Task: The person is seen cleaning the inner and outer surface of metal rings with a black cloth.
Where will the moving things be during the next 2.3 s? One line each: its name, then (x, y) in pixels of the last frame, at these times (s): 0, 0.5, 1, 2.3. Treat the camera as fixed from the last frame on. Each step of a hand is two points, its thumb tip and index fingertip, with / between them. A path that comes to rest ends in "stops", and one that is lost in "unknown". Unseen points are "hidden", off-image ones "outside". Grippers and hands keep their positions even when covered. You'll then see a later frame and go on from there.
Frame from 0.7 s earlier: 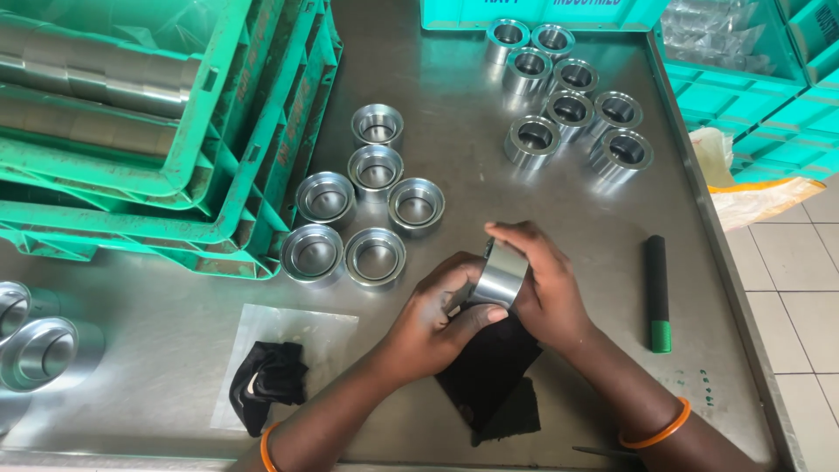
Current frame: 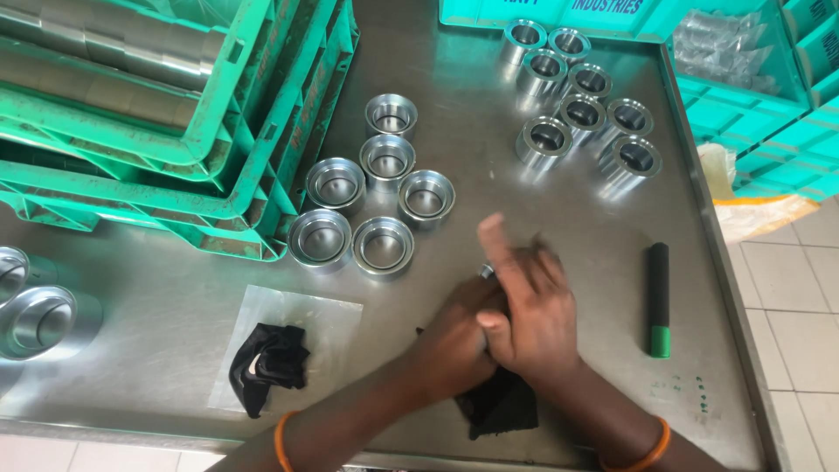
shiny metal ring: (496, 282) (539, 335) (523, 337) (517, 338)
left hand: (512, 333)/(521, 302) (524, 384)/(525, 350) (528, 383)/(523, 351) (518, 370)/(523, 341)
right hand: (479, 312)/(497, 223) (529, 233)/(495, 275) (541, 210)/(525, 226) (501, 269)/(455, 268)

